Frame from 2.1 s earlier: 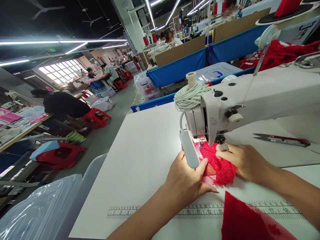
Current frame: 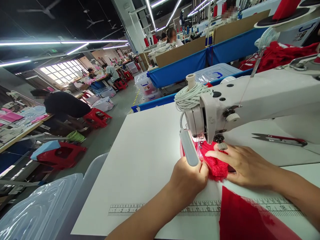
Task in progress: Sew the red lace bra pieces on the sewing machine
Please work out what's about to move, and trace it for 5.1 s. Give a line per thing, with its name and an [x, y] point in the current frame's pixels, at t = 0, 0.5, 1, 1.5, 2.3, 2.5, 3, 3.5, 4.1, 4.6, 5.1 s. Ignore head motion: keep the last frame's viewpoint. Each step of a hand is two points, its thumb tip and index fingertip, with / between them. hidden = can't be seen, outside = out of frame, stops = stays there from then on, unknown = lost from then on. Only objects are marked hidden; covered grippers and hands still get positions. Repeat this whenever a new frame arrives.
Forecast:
red lace bra piece: [212, 161] [209, 151] [208, 150] [210, 154] [210, 157] [211, 159] [211, 161] [210, 161] [210, 158] stops
left hand: [197, 168]/[202, 171] [202, 164]/[205, 154] [200, 156]/[192, 162] [201, 160]/[196, 167] [197, 162]/[202, 165] [211, 170]/[206, 167] [230, 195]/[204, 167] [230, 197]/[206, 165] [223, 189]/[205, 157] [228, 195]/[205, 161] [227, 190]/[203, 159]
right hand: [228, 166]/[212, 159] [216, 151]/[229, 162] [228, 148]/[222, 152] [216, 158]/[211, 148] [226, 162]/[212, 161] [232, 162]/[221, 166] [236, 167]/[214, 163] [234, 166]/[213, 162] [234, 163]/[218, 163] [234, 163]/[217, 162] [233, 161]/[218, 162]

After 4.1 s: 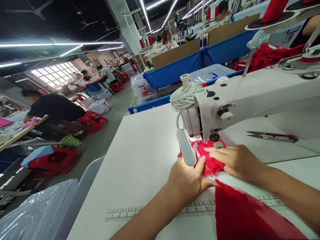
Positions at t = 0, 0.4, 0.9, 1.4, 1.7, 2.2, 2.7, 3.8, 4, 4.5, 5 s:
red lace bra piece: [207, 157] [207, 158] [207, 157] [204, 153] [204, 153] [204, 153] [202, 150] [197, 146] [197, 148] [196, 147] [198, 149]
red lace bra piece: [243, 215] [243, 215] [243, 215] [243, 215] [243, 215] [243, 215] [243, 215] [239, 204] [242, 206] [243, 207] [239, 207]
left hand: [220, 187]/[202, 157] [226, 193]/[202, 160] [224, 188]/[201, 158] [235, 205]/[205, 162] [235, 206]/[205, 163] [233, 201]/[205, 159] [221, 191]/[201, 156] [195, 152]/[197, 156] [198, 158]/[200, 154] [200, 158]/[202, 159] [198, 155]/[198, 163]

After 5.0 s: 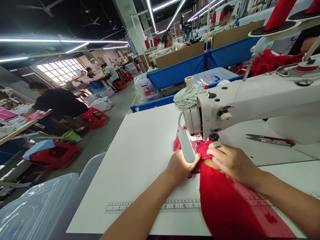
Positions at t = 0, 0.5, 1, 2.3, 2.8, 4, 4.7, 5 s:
red lace bra piece: [198, 148] [198, 149] [196, 148] [182, 141] [181, 140] stops
red lace bra piece: [234, 203] [233, 203] [232, 201] [232, 195] stops
left hand: [198, 154]/[197, 162] [219, 184]/[202, 160] [222, 190]/[202, 159] [231, 193]/[208, 152] [227, 189]/[207, 150] [221, 182]/[201, 154] [207, 173]/[201, 156] [206, 172]/[200, 155]
right hand: [216, 153]/[212, 158] [219, 153]/[215, 160] [218, 152]/[219, 162] [219, 158]/[204, 158] [219, 158]/[204, 157] [217, 154]/[204, 154] stops

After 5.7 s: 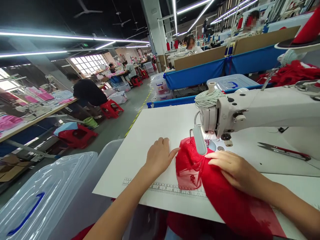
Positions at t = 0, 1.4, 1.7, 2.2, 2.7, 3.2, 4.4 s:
red lace bra piece: [189, 163] [193, 159] [192, 158] [196, 157] [196, 157] [183, 137] [185, 130]
red lace bra piece: [234, 199] [239, 199] [238, 200] [241, 203] [239, 197] [237, 190] [241, 191]
left hand: [178, 149]/[171, 148] [196, 148]/[193, 151] [186, 140]/[187, 142] [183, 138]/[188, 139] [186, 138]/[191, 140] [178, 125]/[177, 123] [231, 202]/[238, 200]
right hand: [221, 163]/[209, 167] [213, 179]/[200, 180] stops

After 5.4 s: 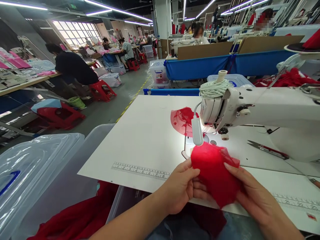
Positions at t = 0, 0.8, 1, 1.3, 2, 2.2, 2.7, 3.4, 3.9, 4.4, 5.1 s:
red lace bra piece: [216, 172] [214, 180] [215, 180] [215, 180] [211, 182] [210, 179] [213, 180] [214, 180] [215, 178] [217, 178] [219, 176]
left hand: [204, 171]/[209, 165] [204, 165]/[211, 170] [203, 164]/[210, 168] [210, 162]/[208, 172] [207, 157]/[197, 160] [203, 155]/[196, 157] [201, 158]/[203, 151] [192, 154]/[195, 156] [199, 147]/[194, 151] [198, 152]/[200, 150] [207, 163]/[203, 146]

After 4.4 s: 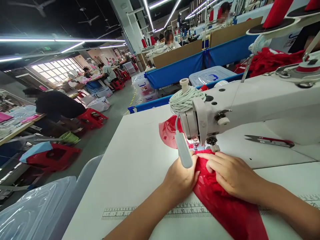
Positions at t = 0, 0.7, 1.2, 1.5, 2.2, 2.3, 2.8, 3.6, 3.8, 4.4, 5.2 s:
red lace bra piece: [226, 197] [227, 195] [228, 193] [228, 193] [227, 192] [227, 192] [227, 192] [226, 191] [226, 188] stops
left hand: [196, 169]/[198, 164] [209, 181]/[200, 158] [211, 183]/[201, 157] [211, 181]/[200, 158] [207, 177]/[199, 155] [207, 178]/[199, 156] [208, 184]/[194, 177] [214, 198]/[202, 167] [214, 196]/[202, 165] [211, 191]/[200, 161] [213, 195]/[201, 165]
right hand: [221, 172]/[216, 176] [221, 169]/[218, 175] [220, 168]/[218, 173] [220, 168]/[218, 173] [219, 165]/[215, 170] [218, 164]/[215, 170] [219, 167]/[210, 171] [223, 165]/[215, 171] [223, 163]/[214, 169] [218, 161]/[205, 160] [225, 164]/[211, 167]

